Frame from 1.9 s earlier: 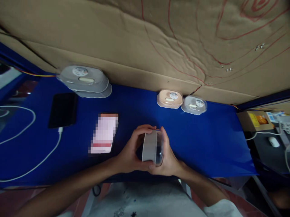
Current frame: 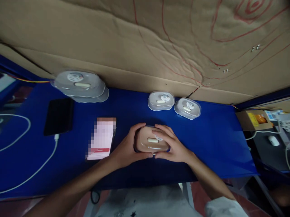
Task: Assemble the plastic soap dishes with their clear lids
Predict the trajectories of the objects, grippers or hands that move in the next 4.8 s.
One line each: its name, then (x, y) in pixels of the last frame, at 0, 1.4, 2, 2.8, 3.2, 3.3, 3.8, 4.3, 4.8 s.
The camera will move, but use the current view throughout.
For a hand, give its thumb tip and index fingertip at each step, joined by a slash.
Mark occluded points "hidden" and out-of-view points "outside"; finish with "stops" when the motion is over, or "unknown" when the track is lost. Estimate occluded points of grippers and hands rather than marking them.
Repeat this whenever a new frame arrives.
peach soap dish: (152, 142) (156, 135) (162, 129) (147, 143) (145, 141) (145, 141) (144, 146) (143, 145) (144, 152)
clear lid with sticker: (153, 138) (170, 120) (170, 120) (170, 120) (170, 120) (170, 120) (170, 120) (166, 127) (152, 148)
cream soap dish tray: hidden (141, 146) (127, 139) (134, 141) (134, 138) (134, 138) hidden hidden hidden
left hand: (151, 155)/(145, 126) (141, 157)/(142, 123) (93, 119)/(122, 109) (134, 148)/(141, 126) (144, 154)/(140, 121) (145, 153)/(141, 121) (145, 163)/(145, 125) (140, 146)/(143, 122) (148, 165)/(150, 127)
right hand: (155, 158)/(152, 132) (163, 149)/(157, 140) (162, 144)/(161, 134) (145, 167)/(144, 143) (145, 165)/(146, 142) (146, 164)/(147, 141) (144, 175)/(145, 144) (161, 134)/(163, 121) (154, 166)/(157, 133)

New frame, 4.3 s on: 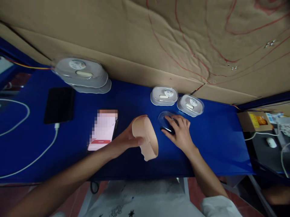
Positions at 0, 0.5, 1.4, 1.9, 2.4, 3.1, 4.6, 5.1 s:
peach soap dish: (146, 137) (149, 144) (157, 137) (203, 131) (199, 109) (188, 103) stops
grey soap dish: (164, 97) (164, 97) (164, 97) (166, 97) (153, 126) (153, 136) (170, 133) (171, 130)
clear lid with sticker: (169, 122) (157, 140) (163, 136) (206, 129) (201, 107) (189, 101) stops
clear lid with sticker: (165, 94) (165, 94) (165, 94) (167, 94) (155, 124) (168, 120) (175, 115) (175, 115)
cream soap dish tray: hidden hidden hidden hidden hidden hidden (142, 151) (147, 141)
left hand: (143, 139)/(145, 116) (150, 158)/(153, 121) (155, 152)/(150, 117) (163, 115)/(169, 102) (147, 135)/(154, 123) (148, 146)/(148, 117) (129, 159)/(148, 136) (145, 155)/(145, 120)
right hand: (163, 130)/(165, 116) (156, 159)/(160, 127) (155, 154)/(161, 126) (205, 139)/(207, 127) (198, 118)/(203, 105) (165, 130)/(167, 111) (150, 167)/(149, 151) (173, 139)/(168, 132)

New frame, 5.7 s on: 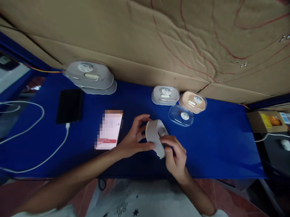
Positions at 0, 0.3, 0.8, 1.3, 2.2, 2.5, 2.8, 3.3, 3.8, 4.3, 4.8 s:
grey soap dish: (165, 96) (165, 96) (165, 96) (165, 96) (165, 96) (169, 99) (160, 132) (156, 135) (155, 133) (166, 130) (165, 124)
grey soap dish: (157, 138) (154, 139) (149, 132) (149, 139) (190, 139) (220, 120) (200, 105) (193, 104) stops
clear lid with sticker: (166, 93) (166, 93) (166, 93) (166, 93) (166, 93) (169, 94) (160, 129) (170, 123) (182, 117) stops
clear lid with sticker: (181, 115) (181, 115) (173, 126) (158, 139) (193, 137) (223, 118) (203, 103) (195, 101) stops
left hand: (156, 149)/(149, 119) (150, 134)/(150, 118) (151, 131)/(143, 115) (157, 155)/(149, 122) (163, 130)/(169, 115) (163, 110)/(170, 100) (149, 138)/(162, 130) (154, 148)/(150, 119) (155, 142)/(149, 118) (148, 145)/(154, 121) (151, 157)/(158, 154)
right hand: (165, 147)/(158, 142) (166, 141)/(161, 128) (167, 131)/(172, 119) (167, 139)/(162, 124) (194, 147)/(193, 133) (217, 126)/(225, 116) (193, 116)/(199, 102) (168, 135)/(169, 116) (163, 149)/(161, 134) (169, 140)/(170, 135) (164, 136)/(169, 129)

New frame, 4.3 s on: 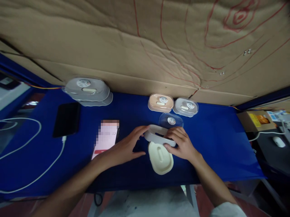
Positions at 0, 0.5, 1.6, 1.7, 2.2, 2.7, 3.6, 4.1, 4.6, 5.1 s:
grey soap dish: (160, 136) (160, 130) (166, 138) (166, 138) (169, 135) (144, 154) (141, 156) (143, 165) (153, 155) (201, 141)
clear lid with sticker: (171, 121) (171, 121) (171, 121) (171, 121) (171, 121) (171, 121) (152, 149) (151, 157) (155, 146) (202, 136)
cream soap dish tray: (160, 157) (161, 160) (147, 156) (147, 149) (134, 135) (128, 150) hidden hidden hidden hidden
left hand: (145, 152)/(148, 128) (148, 165)/(155, 161) (142, 155)/(145, 124) (139, 149)/(145, 122) (125, 139)/(131, 119) (145, 165)/(140, 126) (146, 154)/(143, 130) (143, 167)/(146, 133) (147, 155)/(145, 125) (165, 127)/(166, 111)
right hand: (163, 145)/(165, 140) (160, 142)/(164, 135) (157, 161)/(150, 154) (153, 161)/(151, 147) (174, 137)/(171, 127) (150, 167)/(142, 156) (153, 160)/(149, 145) (148, 173)/(146, 161) (154, 164)/(159, 141) (200, 147)/(203, 133)

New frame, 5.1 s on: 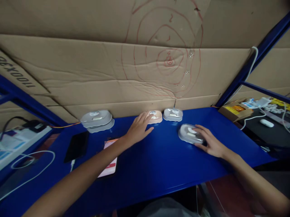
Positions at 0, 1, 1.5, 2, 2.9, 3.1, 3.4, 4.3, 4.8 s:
grey soap dish: (191, 135) (166, 117) stops
peach soap dish: (154, 118) (153, 152) (151, 149) (147, 144) (149, 144) (150, 148) (151, 149) (145, 144) (146, 141)
clear lid with sticker: (192, 132) (166, 114) stops
clear lid with sticker: (154, 115) (153, 149) (151, 144) (148, 140) (149, 139) (150, 140) (160, 128) stops
cream soap dish tray: hidden hidden hidden (165, 179) (138, 152) (139, 154) (140, 157) (143, 169) (136, 151)
left hand: (156, 129)/(154, 118) (146, 165)/(151, 144) (147, 160)/(141, 139) (144, 151)/(136, 136) (143, 153)/(135, 137) (145, 158)/(137, 134) (145, 161)/(143, 139) (145, 154)/(141, 141) (134, 146)/(138, 139)
right hand: (196, 143)/(192, 130) (157, 153)/(152, 132) (157, 156)/(150, 140) (153, 150)/(151, 137) (155, 149)/(154, 137) (157, 145)/(155, 135) (161, 134)/(161, 127) (149, 157)/(144, 141) (148, 159)/(144, 141)

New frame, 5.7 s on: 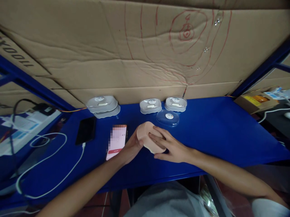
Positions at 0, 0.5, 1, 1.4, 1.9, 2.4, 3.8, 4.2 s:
peach soap dish: (151, 137) (147, 133) (148, 135) (151, 137) (148, 137) (149, 141) (205, 110) (180, 105)
grey soap dish: (150, 107) (150, 107) (150, 107) (150, 107) (150, 107) (150, 107) (153, 134) (156, 138)
clear lid with sticker: (168, 118) (167, 118) (154, 129) (153, 133) (151, 132) (154, 137) (206, 107) (180, 102)
clear lid with sticker: (151, 104) (151, 104) (151, 104) (151, 104) (151, 104) (151, 104) (154, 131) (156, 135)
left hand: (142, 140)/(148, 123) (148, 133)/(144, 121) (151, 140)/(145, 123) (154, 150)/(148, 127) (151, 146)/(144, 123) (155, 156)/(144, 122) (150, 140)/(153, 127) (150, 149)/(154, 131)
right hand: (154, 159)/(149, 135) (166, 127)/(166, 114) (161, 141)/(158, 124) (159, 153)/(155, 131) (159, 151)/(156, 128) (162, 157)/(159, 132) (209, 117)/(208, 106) (182, 112)/(181, 101)

